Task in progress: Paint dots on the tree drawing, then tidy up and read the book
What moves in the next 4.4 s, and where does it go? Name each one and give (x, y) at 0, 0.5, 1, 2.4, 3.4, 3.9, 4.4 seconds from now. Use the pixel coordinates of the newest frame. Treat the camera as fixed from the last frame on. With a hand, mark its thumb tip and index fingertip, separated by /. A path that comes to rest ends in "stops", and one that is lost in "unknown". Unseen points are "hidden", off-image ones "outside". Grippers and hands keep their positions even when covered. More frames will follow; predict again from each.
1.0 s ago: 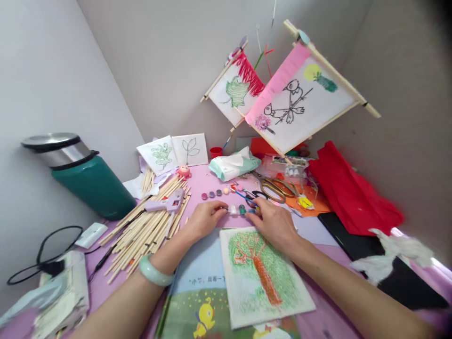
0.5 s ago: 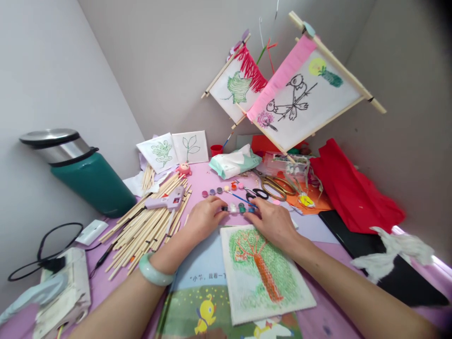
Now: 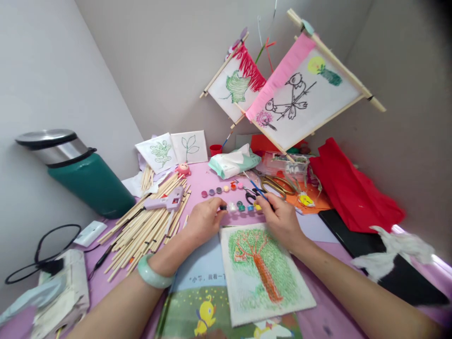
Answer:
paint pot strip with white, green, blue, yellow and red: (242, 207) (243, 203) (241, 206) (240, 211) (244, 218) stops
blue paintbrush: (256, 186) (270, 192) (266, 190) (258, 206) (238, 227) (239, 242) (237, 243)
left hand: (224, 211)/(226, 208) (223, 205)/(227, 201) (228, 207)/(232, 201) (231, 213)/(232, 211) (240, 219)/(241, 217) (239, 221)/(238, 221) (240, 217)/(237, 219)
right hand: (258, 199)/(258, 208) (265, 194)/(260, 200) (255, 200)/(245, 201) (251, 208)/(243, 214) (250, 223)/(247, 219) (246, 227)/(246, 226) (246, 224)/(247, 227)

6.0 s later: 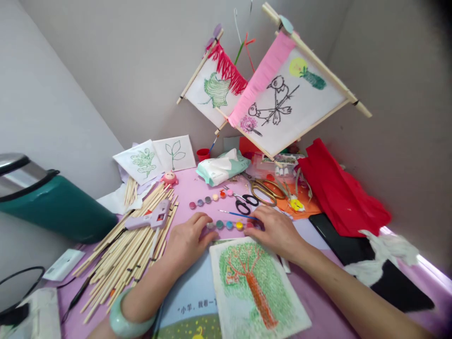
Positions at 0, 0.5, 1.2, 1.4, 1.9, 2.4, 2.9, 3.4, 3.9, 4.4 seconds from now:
paint pot strip with white, green, blue, yellow and red: (225, 225) (220, 230) (222, 238) (223, 238) (229, 235) (228, 237) (230, 234) (230, 234) (232, 235) (229, 232)
blue paintbrush: (239, 215) (245, 209) (241, 210) (243, 211) (242, 213) (244, 221) (234, 218) (231, 222) stops
left hand: (214, 231)/(213, 222) (231, 241)/(226, 214) (238, 243)/(233, 235) (239, 242)/(233, 236) (233, 240)/(232, 239) (241, 246)/(234, 235) (232, 241)/(232, 236) (233, 239)/(230, 235) (232, 240)/(231, 235) (233, 241)/(230, 229)
right hand: (246, 228)/(250, 224) (241, 223)/(242, 225) (238, 224)/(242, 235) (240, 225)/(244, 237) (238, 225)/(244, 240) (233, 234)/(240, 236) (234, 243)/(236, 232) (236, 243)/(236, 238) (237, 238)/(241, 239) (236, 237)/(238, 235)

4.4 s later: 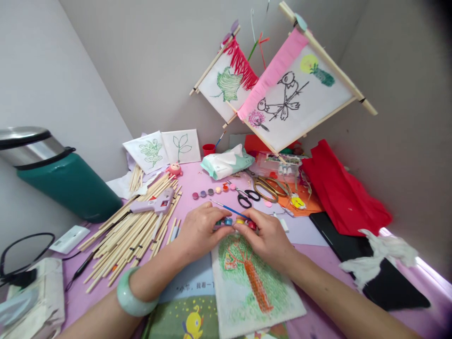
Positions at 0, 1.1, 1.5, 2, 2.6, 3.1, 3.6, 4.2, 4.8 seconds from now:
paint pot strip with white, green, blue, yellow and red: (230, 222) (196, 215) stops
paint pot strip with purple, grey, peach, orange and pink: (214, 191) (213, 192) (219, 189) (226, 180) (244, 215) (249, 211) (257, 217) (251, 245) (261, 236)
blue paintbrush: (234, 211) (259, 218) (261, 220) (268, 203) hidden hidden (286, 220) stops
left hand: (234, 229)/(231, 218) (199, 196)/(202, 195) (213, 187)/(214, 184) (223, 184)/(224, 182) (251, 223)/(246, 219) (253, 217)/(248, 228) (258, 221)/(257, 231) (255, 228)/(246, 234) (268, 225)/(252, 222)
right hand: (237, 224)/(239, 223) (262, 203)/(262, 199) (264, 201)/(262, 203) (267, 202)/(263, 199) (251, 219)/(250, 211) (255, 219)/(250, 213) (259, 219)/(245, 219) (254, 223)/(258, 243) (268, 205)/(261, 222)

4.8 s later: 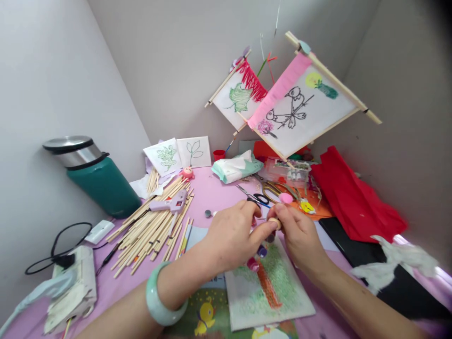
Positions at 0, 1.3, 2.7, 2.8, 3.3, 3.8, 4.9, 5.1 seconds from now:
paint pot strip with white, green, blue, yellow and red: (210, 214) (210, 214) (210, 214) (210, 214) (210, 214) (210, 214) (230, 220) (229, 220)
paint pot strip with purple, grey, peach, orange and pink: (270, 234) (273, 220) (263, 240) (264, 246) (273, 243) (278, 232) (215, 212) (215, 212)
left hand: (277, 223)/(262, 221) (274, 227)/(268, 232) (293, 257)/(258, 230) (306, 272)/(269, 240) (305, 257)/(274, 249) (280, 234)/(271, 250) (202, 218)/(202, 213) (206, 218)/(200, 214)
right hand: (276, 205)/(270, 221) (277, 215)/(265, 210) (264, 234)/(253, 239) (266, 237)/(253, 242) (270, 237)/(265, 253) (294, 201)/(268, 197) (256, 222)/(253, 217) (252, 221)/(252, 220)

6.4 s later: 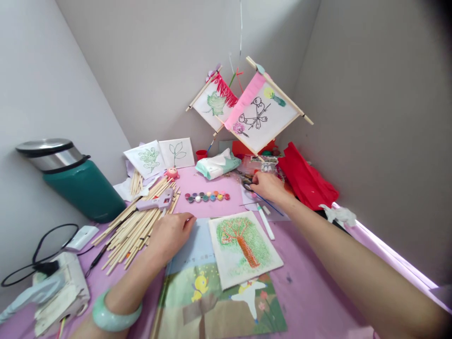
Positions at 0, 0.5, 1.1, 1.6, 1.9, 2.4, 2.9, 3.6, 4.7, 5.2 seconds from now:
white marker with green band: (266, 222) (266, 222) (263, 216) (214, 232) (212, 220) (207, 216) (217, 215) (214, 217) (225, 208) (251, 185)
small white marker cap: (266, 210) (266, 210) (266, 210) (266, 210) (258, 208) (238, 203) (243, 205) (232, 215) (244, 208) (264, 194)
left hand: (193, 217)/(194, 221) (188, 217)/(189, 220) (194, 220)/(196, 221) (220, 211)/(224, 221) (216, 220)/(216, 230) (212, 221)/(215, 215) (221, 225)/(226, 222) (220, 228)/(224, 225) (215, 226)/(214, 217) (202, 219)/(202, 220)
right hand: (250, 185)/(253, 184) (267, 205)/(270, 206) (263, 216)/(268, 221) (225, 223)/(219, 225) (268, 209)/(270, 210) (238, 204)/(234, 203) (244, 202)/(242, 201) (232, 217)/(232, 214) (242, 206)/(236, 209) (266, 188)/(264, 191)

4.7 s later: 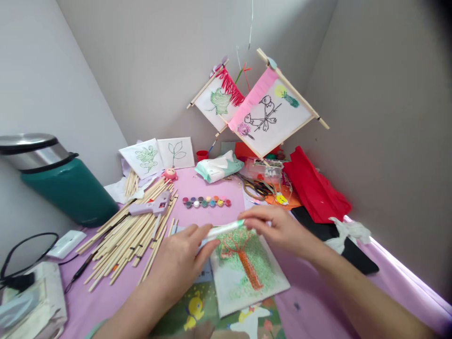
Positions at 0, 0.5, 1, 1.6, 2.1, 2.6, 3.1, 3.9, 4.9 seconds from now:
paint pot strip with white, green, blue, yellow and red: (208, 204) (208, 204) (208, 204) (208, 204) (208, 204) (208, 204) (208, 204) (208, 204) (217, 197)
paint pot strip with purple, grey, peach, orange and pink: (201, 200) (201, 200) (201, 200) (201, 200) (201, 200) (201, 200) (201, 200) (201, 200) (212, 193)
white marker with green band: (227, 228) (256, 194) (256, 198) (250, 201) (254, 208) stops
small white marker cap: (249, 222) (269, 202) stops
small canvas with tree drawing: (247, 266) (247, 266) (247, 266) (247, 266) (244, 263) (233, 232) (218, 226) (228, 230) (233, 252)
left hand: (214, 240)/(213, 229) (200, 231)/(200, 230) (197, 230)/(197, 231) (194, 229)/(195, 229) (207, 242)/(207, 233) (205, 225)/(206, 221) (195, 217)/(198, 217) (201, 220)/(203, 221) (208, 199)/(205, 196)
right hand: (245, 219)/(238, 222) (270, 197)/(268, 198) (267, 203)/(267, 203) (265, 206)/(266, 209) (257, 231)/(259, 231) (257, 211)/(256, 213) (243, 229)/(240, 228) (252, 222)/(249, 225) (257, 222)/(259, 231)

